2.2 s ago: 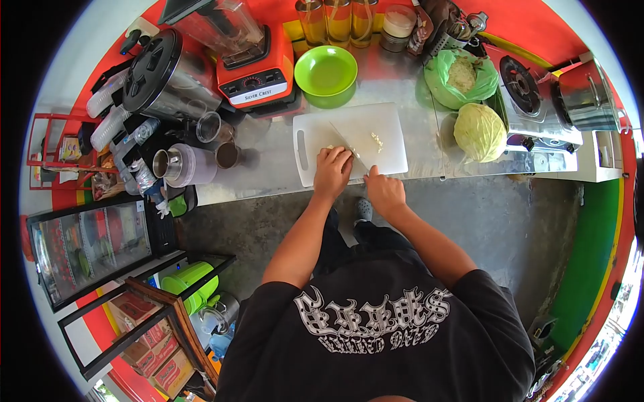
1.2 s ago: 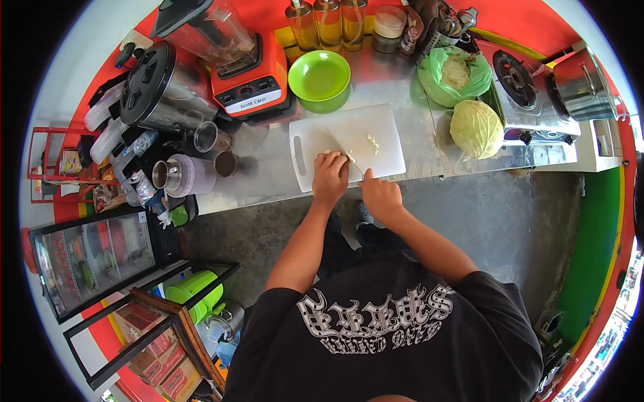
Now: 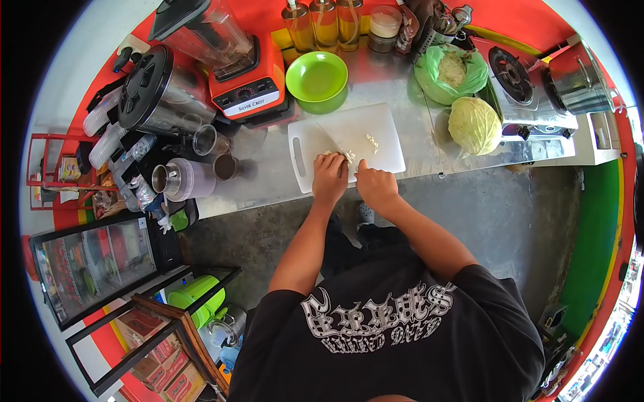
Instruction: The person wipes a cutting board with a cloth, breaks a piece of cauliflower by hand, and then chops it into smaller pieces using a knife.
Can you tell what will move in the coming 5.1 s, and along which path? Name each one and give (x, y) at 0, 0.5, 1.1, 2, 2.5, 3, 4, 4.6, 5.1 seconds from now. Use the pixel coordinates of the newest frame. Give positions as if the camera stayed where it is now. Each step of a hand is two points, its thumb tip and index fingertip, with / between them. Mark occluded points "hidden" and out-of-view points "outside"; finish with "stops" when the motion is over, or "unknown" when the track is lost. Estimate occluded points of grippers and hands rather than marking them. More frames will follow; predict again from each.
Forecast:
kitchen knife: (343, 154) (344, 157) (341, 153) (370, 143) (351, 151) (353, 159) (350, 157) stops
right hand: (356, 174)/(366, 171) (358, 178)/(368, 177) (355, 174)/(365, 171) (375, 165)/(386, 166) (360, 173)/(372, 176) (358, 182)/(370, 182) (356, 179)/(368, 178) (354, 179)/(365, 178) (352, 181)/(364, 181)

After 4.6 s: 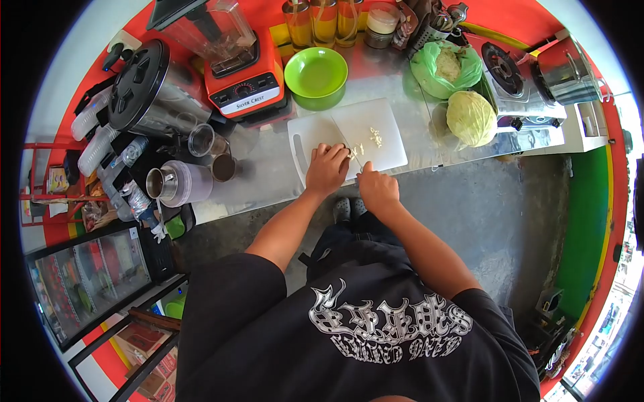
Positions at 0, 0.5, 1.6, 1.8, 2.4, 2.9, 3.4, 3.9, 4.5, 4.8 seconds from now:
kitchen knife: (351, 152) (350, 154) (347, 153) (344, 148) (345, 154) (346, 156) (343, 150) (339, 145) (343, 154) (349, 144)
pale cauliflower piece: (348, 152) (348, 152) (345, 153) hidden hidden hidden (338, 156) (336, 156) (337, 157) (325, 156)
left hand: (347, 159)/(348, 151) (348, 158)/(346, 149) (345, 158)/(344, 153) (346, 158)/(344, 154) (344, 158)/(344, 154) (343, 156)/(343, 153) (343, 157)/(338, 148) (341, 157)/(339, 151) (339, 156)/(337, 156) (332, 153)/(329, 142)

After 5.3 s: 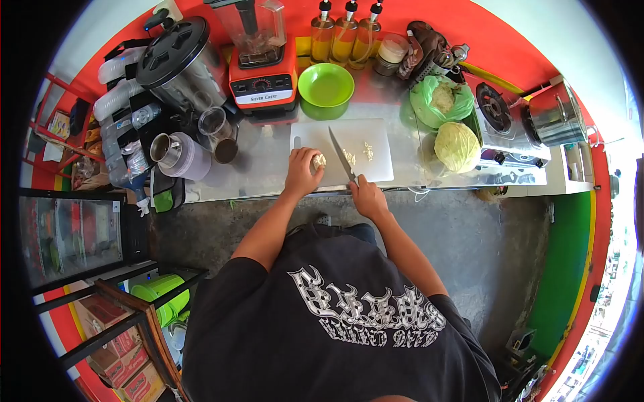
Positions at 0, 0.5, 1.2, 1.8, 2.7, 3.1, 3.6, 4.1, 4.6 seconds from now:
kitchen knife: (343, 159) (359, 152) (367, 175) stops
pale cauliflower piece: (319, 161) (318, 159) (345, 133) (358, 132) (371, 136) (380, 133) (365, 140) (353, 141) (345, 134)
left hand: (320, 164)/(319, 152) (319, 162)/(319, 149) (343, 136)/(341, 124) (353, 134)/(353, 121) (366, 137)/(367, 124) (378, 140)/(381, 119) (361, 142)/(369, 124) (354, 143)/(356, 126) (344, 138)/(346, 126)
right hand: (351, 180)/(360, 183) (363, 173)/(374, 175) (356, 134)/(350, 139) (365, 136)/(361, 133) (382, 139)/(375, 138) (389, 140)/(383, 136) (372, 145)/(371, 139) (358, 150)/(361, 137) (352, 143)/(351, 126)

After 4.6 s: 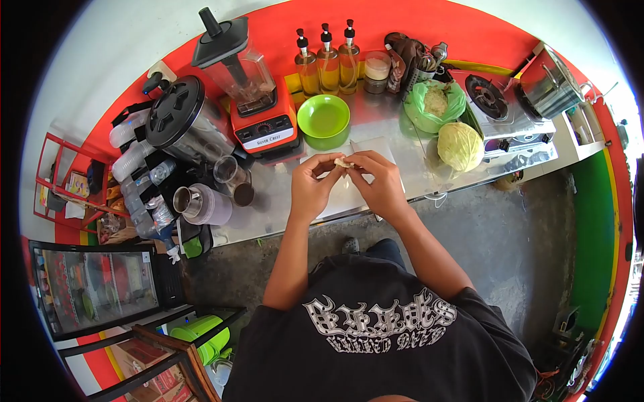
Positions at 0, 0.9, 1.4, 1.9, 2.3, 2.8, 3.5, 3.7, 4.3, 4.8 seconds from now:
kitchen knife: (372, 195) (372, 195) (372, 195) (372, 195) (372, 195) (372, 195) (372, 195) (372, 195) (368, 171) (377, 171)
pale cauliflower piece: (343, 163) (346, 160) (350, 163) (354, 158) (355, 159) (346, 160) (349, 178) (349, 181) (359, 189) (365, 181)
small cauliflower chunk: hidden hidden hidden hidden hidden hidden hidden hidden (347, 178) (321, 188)
left hand: (344, 166)/(343, 155) (344, 163)/(344, 149) (344, 162)/(338, 145) (353, 159)/(348, 147) (358, 162)/(354, 146) (342, 159)/(343, 150) (336, 182)/(338, 169) (344, 179)/(348, 172) (346, 177)/(346, 173) (361, 183)/(363, 180)
right hand: (351, 170)/(347, 154) (354, 160)/(353, 152) (353, 160)/(348, 159) (358, 157)/(353, 153) (361, 159)/(357, 157) (352, 160)/(349, 159) (360, 183)/(360, 179) (361, 184)/(361, 174) (375, 193)/(380, 188) (382, 195)/(388, 196)

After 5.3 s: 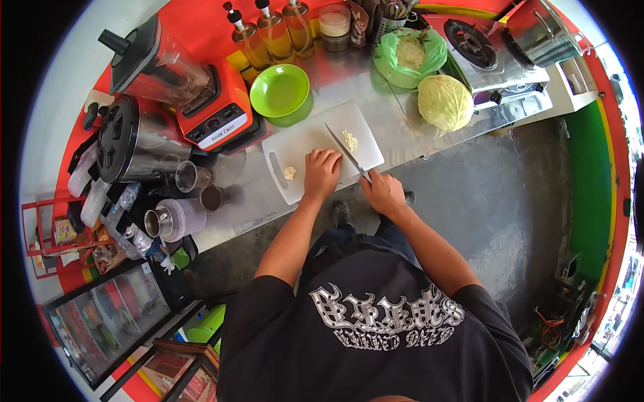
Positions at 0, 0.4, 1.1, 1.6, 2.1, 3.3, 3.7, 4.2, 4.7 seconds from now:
kitchen knife: (348, 154) (344, 159) (343, 155) (338, 151) (333, 151) stops
pale cauliflower piece: (339, 157) (341, 157) (338, 156) (338, 154) (336, 153) (335, 156) (335, 156) (334, 156) (323, 167)
left hand: (340, 158)/(340, 153) (338, 160)/(340, 153) (337, 159)/(339, 153) (337, 160)/(338, 155) (337, 160)/(338, 154) (335, 158)/(333, 154) (335, 158)/(333, 155) (336, 159)/(333, 155) (319, 172)/(318, 162)
right hand: (362, 177)/(372, 176) (361, 179)/(371, 178) (355, 176)/(364, 173) (357, 172)/(360, 171) (350, 170)/(358, 167) (354, 171)/(357, 168) (355, 176)/(359, 173) (349, 176)/(357, 174) (354, 183)/(364, 179)

